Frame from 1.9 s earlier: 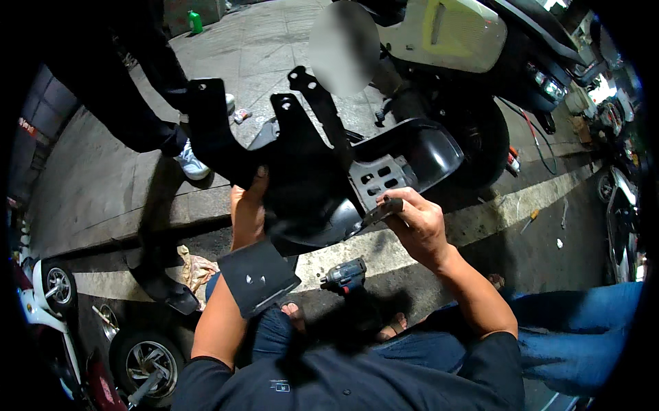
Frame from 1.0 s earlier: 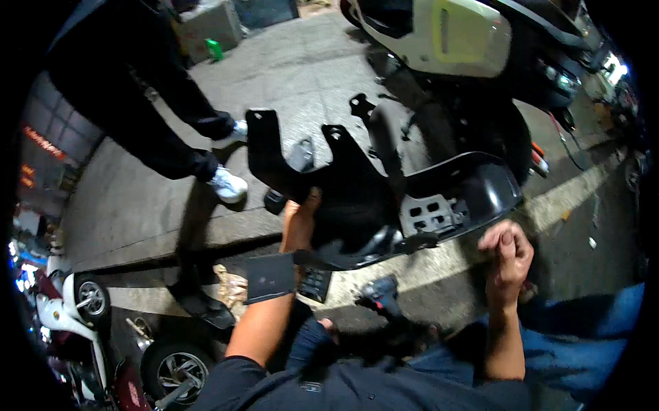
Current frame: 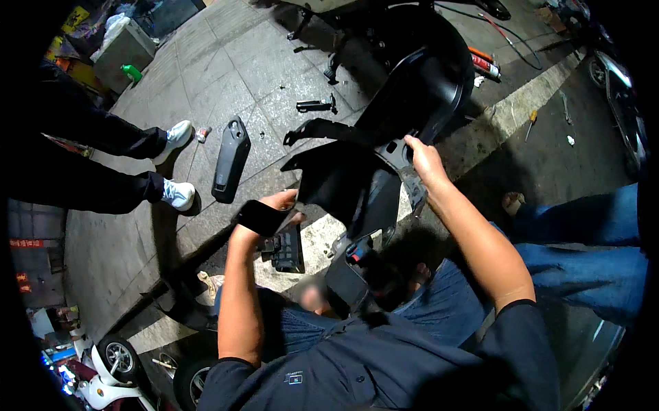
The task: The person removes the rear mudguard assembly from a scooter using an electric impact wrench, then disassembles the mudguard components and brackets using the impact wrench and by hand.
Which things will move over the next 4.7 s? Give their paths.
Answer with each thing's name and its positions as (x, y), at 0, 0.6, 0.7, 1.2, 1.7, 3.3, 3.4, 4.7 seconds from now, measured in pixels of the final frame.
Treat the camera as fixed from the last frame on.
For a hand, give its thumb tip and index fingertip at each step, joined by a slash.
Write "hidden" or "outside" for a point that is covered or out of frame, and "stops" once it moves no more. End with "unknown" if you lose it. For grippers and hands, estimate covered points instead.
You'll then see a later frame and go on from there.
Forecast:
black plastic rear mudguard: (379, 159) (367, 176) (372, 174) (379, 164) (368, 159) (333, 159) (333, 160) (326, 179)
grey slotted metal mudguard bracket: (394, 152) (381, 161) (386, 159) (391, 150) (386, 153) (355, 164) (355, 164) (352, 175)
left hand: (291, 210)/(290, 190) (302, 153)/(293, 142) (301, 148)/(300, 147) (292, 168)/(287, 159) (371, 221)/(367, 170) (362, 251)/(357, 210) (362, 252)/(357, 211) (364, 237)/(365, 202)
right hand: (406, 136)/(398, 148) (401, 151)/(397, 164) (406, 147)/(403, 162) (412, 142)/(407, 159) (406, 147)/(396, 160) (381, 133)/(373, 147) (381, 135)/(373, 148) (380, 148)/(377, 165)

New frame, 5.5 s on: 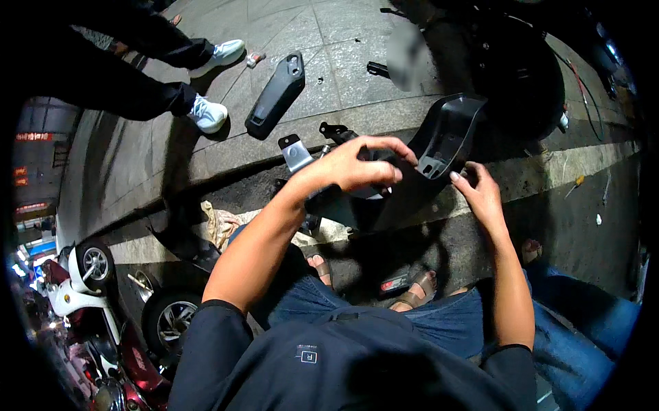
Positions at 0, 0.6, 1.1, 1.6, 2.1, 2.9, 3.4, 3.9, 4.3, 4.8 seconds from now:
black plastic rear mudguard: (402, 185) (402, 234) (408, 237) (406, 246) (409, 245) (462, 265) (445, 264) (447, 251) (500, 149) (430, 164)
grey slotted metal mudguard bracket: (345, 137) (363, 168) (373, 169) (375, 174) (384, 168) (476, 227) (453, 219) (450, 203) hidden hidden
left hand: (397, 180)/(409, 168) (362, 124)/(403, 168) (368, 118)/(419, 168) (362, 130)/(427, 165) (383, 118)/(430, 158) (421, 169)/(431, 188) (435, 199)/(442, 206) (428, 174)/(432, 188) (416, 222)/(433, 163) (406, 158)/(425, 155)
right hand: (457, 173)/(467, 168) (401, 216)/(410, 175) (410, 218)/(422, 180) (408, 222)/(418, 180) (412, 216)/(422, 176) (568, 208)/(551, 179) (526, 226)/(511, 227) (539, 182)/(514, 175) (527, 131)/(505, 125) (465, 123)/(445, 124)

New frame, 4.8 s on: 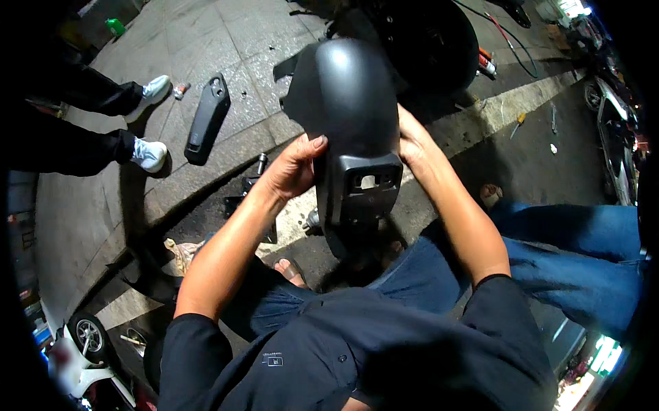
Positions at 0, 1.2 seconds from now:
black plastic rear mudguard: (352, 139) (334, 163)
left hand: (322, 137)/(343, 132) (286, 151)/(322, 145)
right hand: (380, 94)/(360, 99) (364, 114)/(338, 125)

